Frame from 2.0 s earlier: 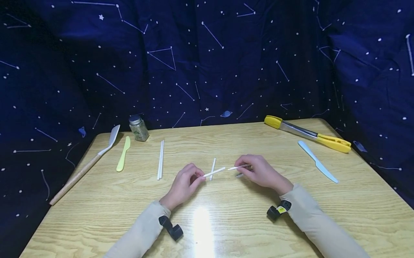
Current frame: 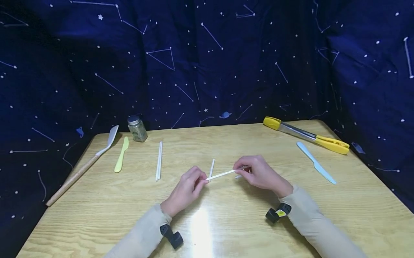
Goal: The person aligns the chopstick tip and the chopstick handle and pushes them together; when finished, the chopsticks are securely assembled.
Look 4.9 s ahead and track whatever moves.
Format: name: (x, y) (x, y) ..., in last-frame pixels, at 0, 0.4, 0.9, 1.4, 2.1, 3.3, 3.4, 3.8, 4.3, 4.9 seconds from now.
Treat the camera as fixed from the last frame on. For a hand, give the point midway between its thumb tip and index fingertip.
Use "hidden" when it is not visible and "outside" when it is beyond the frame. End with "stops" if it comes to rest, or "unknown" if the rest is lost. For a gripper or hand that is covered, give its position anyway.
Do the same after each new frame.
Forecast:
white chopstick handle: (215, 176) (214, 178) (213, 185) (213, 202) (213, 203) (188, 172) (186, 171) (181, 164) stops
white chopstick tip: (237, 170) (236, 172) (234, 176) (230, 183) (229, 173) (186, 147) (183, 148) (178, 145) (180, 147) (180, 148)
left hand: (212, 181) (211, 180) (215, 186) (222, 195) (225, 196) (195, 166) (193, 164) (191, 159) stops
right hand: (238, 171) (238, 173) (235, 177) (233, 183) (236, 161) (248, 168) (248, 168) stops

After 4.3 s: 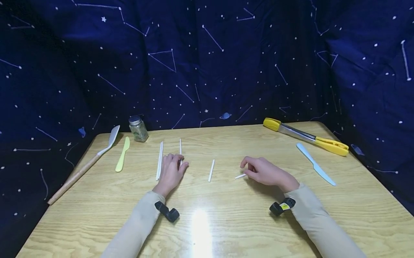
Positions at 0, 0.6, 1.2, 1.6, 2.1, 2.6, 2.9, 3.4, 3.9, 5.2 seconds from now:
white chopstick tip: (242, 176) (242, 176) (242, 176) (242, 176) (241, 177) (241, 174) (241, 171) (239, 163) (238, 164) (235, 168)
left hand: (190, 160) (189, 158) (206, 172) (215, 177) (215, 182) (212, 178) (210, 178) (213, 176) (212, 175) (216, 178)

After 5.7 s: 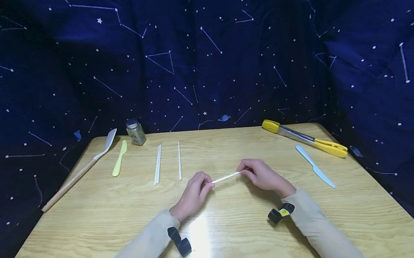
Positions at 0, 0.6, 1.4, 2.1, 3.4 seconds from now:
white chopstick handle: (215, 182) (218, 205) (218, 200) (206, 183) (185, 166)
white chopstick tip: (235, 173) (232, 188) (223, 168) (203, 154) (180, 143)
left hand: (217, 185) (227, 198) (226, 192) (211, 180) (192, 164)
right hand: (244, 173) (238, 183) (239, 158) (243, 162) (243, 166)

